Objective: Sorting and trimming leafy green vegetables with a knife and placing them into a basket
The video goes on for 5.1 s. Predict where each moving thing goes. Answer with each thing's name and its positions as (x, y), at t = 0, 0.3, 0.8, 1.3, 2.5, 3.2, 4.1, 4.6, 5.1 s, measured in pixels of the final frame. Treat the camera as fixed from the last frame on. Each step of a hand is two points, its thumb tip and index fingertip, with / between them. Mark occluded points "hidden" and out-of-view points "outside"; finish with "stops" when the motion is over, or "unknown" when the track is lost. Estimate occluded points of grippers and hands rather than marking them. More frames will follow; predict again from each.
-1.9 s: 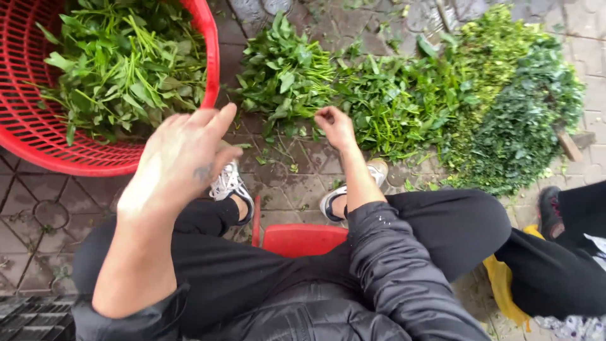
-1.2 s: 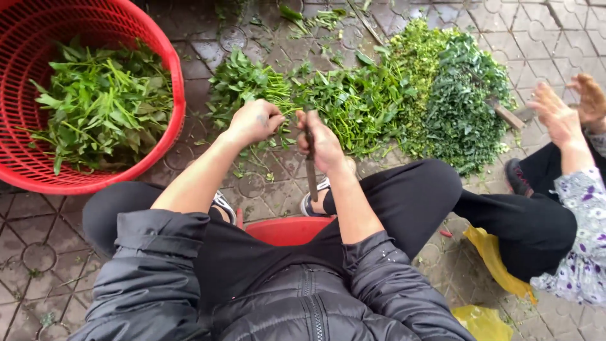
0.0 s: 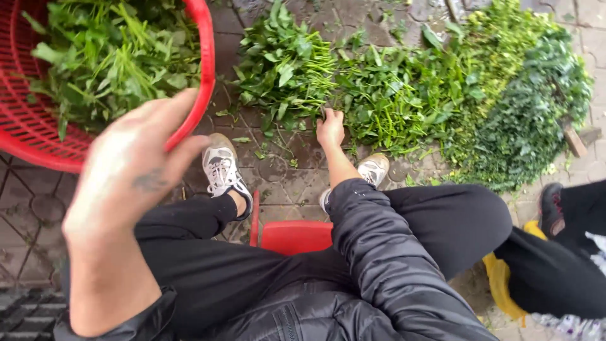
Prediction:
small dark-handled knife: (324, 116) (333, 105) (380, 141) (333, 160) (357, 115) (334, 168) (361, 143) (378, 127) (367, 167)
leafy green sprig: hidden (284, 95) (319, 107) (335, 100) hidden hidden hidden hidden hidden
leafy green sprig: hidden hidden hidden hidden (291, 96) (328, 116) hidden hidden hidden
leafy green sprig: hidden hidden hidden hidden hidden hidden (295, 101) (311, 125) (315, 103)
left hand: (204, 140)/(190, 89) (221, 125)/(211, 78) (301, 116)/(293, 105) (311, 129)/(312, 124) (246, 92)/(250, 94) (318, 124)/(310, 129) (217, 135)/(201, 94) (301, 119)/(295, 114) (312, 115)/(310, 108)
right hand: (321, 119)/(323, 112) (320, 102)/(322, 103) (379, 106)/(369, 110) (357, 103)/(346, 103) (337, 109)/(338, 110) (346, 110)/(339, 105) (311, 113)/(313, 109) (346, 126)/(350, 117) (394, 114)/(366, 122)

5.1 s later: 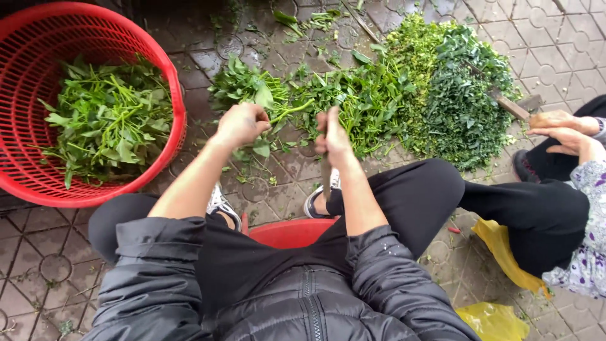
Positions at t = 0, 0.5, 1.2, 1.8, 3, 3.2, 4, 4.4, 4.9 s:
small dark-handled knife: (327, 156) (312, 141) (289, 169) (288, 164) (312, 118) (296, 117) (308, 126) (299, 160) (303, 153)
leafy green sprig: (273, 117) (185, 134) hidden hidden hidden hidden hidden hidden hidden
leafy green sprig: hidden hidden (256, 154) (277, 113) hidden hidden hidden hidden hidden
leafy green sprig: hidden hidden hidden hidden hidden hidden (277, 120) (280, 117) (264, 135)
left hand: (272, 128)/(270, 123) (241, 119)/(241, 126) (192, 126)/(175, 101) (272, 116)/(274, 110) (160, 138)/(145, 115) (180, 149)/(172, 116) (269, 120)/(269, 118) (276, 119)/(277, 118) (259, 126)/(259, 125)
right hand: (332, 104)/(316, 120) (337, 103)/(331, 112) (269, 153)/(274, 149) (270, 136)/(272, 131) (301, 116)/(300, 111) (290, 118)/(292, 113) (290, 117)/(292, 109) (293, 114)/(287, 108) (300, 110)/(292, 109)

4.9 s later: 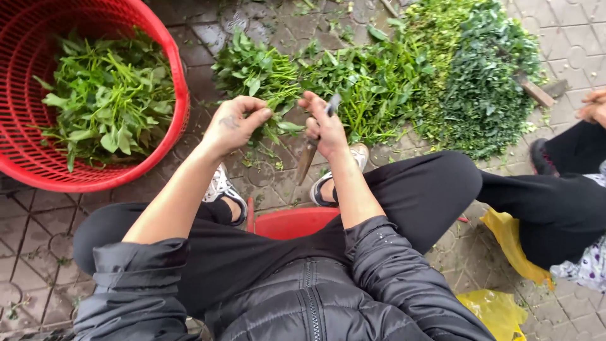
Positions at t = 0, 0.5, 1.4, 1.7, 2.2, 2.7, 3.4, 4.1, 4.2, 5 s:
small dark-handled knife: (314, 142) (322, 107) (321, 131) (327, 130) (312, 144) (308, 145) (301, 117) (299, 112) (327, 133) (318, 106)
leafy green sprig: hidden hidden (273, 128) (292, 115) (283, 109) (294, 106) (265, 139) hidden hidden hidden
left hand: (269, 114)/(269, 112) (158, 127)/(129, 100) (237, 134)/(234, 107) (290, 114)/(293, 103) (276, 105)/(277, 108) (296, 114)/(288, 121) (273, 119)/(274, 130) (201, 139)/(189, 101) (206, 137)/(194, 98) (280, 107)/(278, 106)
right hand: (313, 96)/(304, 94) (311, 105)/(309, 99) (297, 121)/(299, 115) (295, 119)/(296, 109) (319, 92)/(296, 106) (308, 92)/(305, 90) (280, 113)/(281, 113) (296, 115)/(298, 107) (295, 118)/(298, 111) (293, 113)/(292, 104)

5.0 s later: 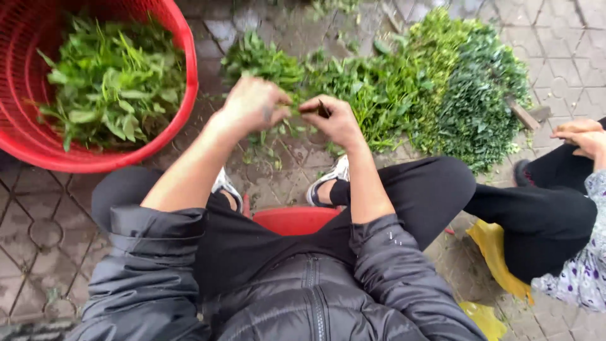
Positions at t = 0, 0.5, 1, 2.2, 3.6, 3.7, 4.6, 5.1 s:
small dark-handled knife: (324, 112) (316, 144) (321, 145) (343, 115) (337, 131) (333, 144) (319, 157) (282, 99)
leafy green sprig: hidden hidden hidden hidden (303, 97) (293, 97) (154, 83) hidden
left hand: (287, 110)/(284, 108) (290, 100)/(285, 98) (299, 105)/(294, 101) (182, 80)/(182, 71) (287, 104)/(281, 100) (282, 101)/(275, 103) (157, 92)/(137, 71) (210, 131)/(205, 96)
right hand: (298, 116)/(299, 107) (316, 101)/(305, 98) (325, 100)/(325, 103) (325, 110)/(331, 102) (336, 95)/(325, 96) (350, 93)/(324, 99) (343, 116)/(336, 122) (279, 101)/(279, 94)

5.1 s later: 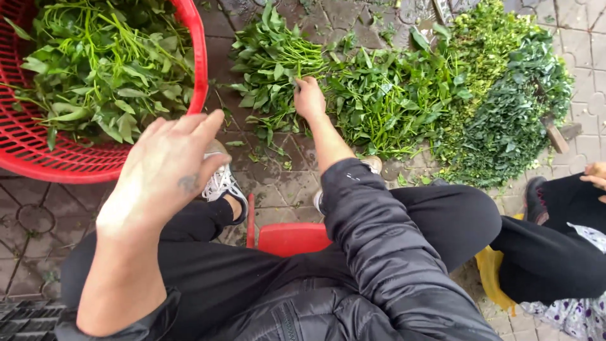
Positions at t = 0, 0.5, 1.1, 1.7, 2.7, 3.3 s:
small dark-handled knife: (298, 87) (332, 157) (332, 169) (326, 142) hidden (360, 144)
leafy green sprig: (279, 87) (310, 107) (328, 113) (282, 156) hidden hidden
leafy green sprig: hidden hidden hidden hidden (282, 119) (311, 120)
left hand: (224, 160)/(220, 115) (303, 116)/(294, 109) (315, 112)/(309, 113) (277, 136)/(282, 135) (227, 170)/(224, 121) (291, 134)/(292, 128)
right hand: (295, 90)/(295, 81) (330, 109)/(324, 96) (342, 114)/(338, 102) (355, 101)/(348, 96) (308, 115)/(310, 110) (344, 118)/(346, 114)

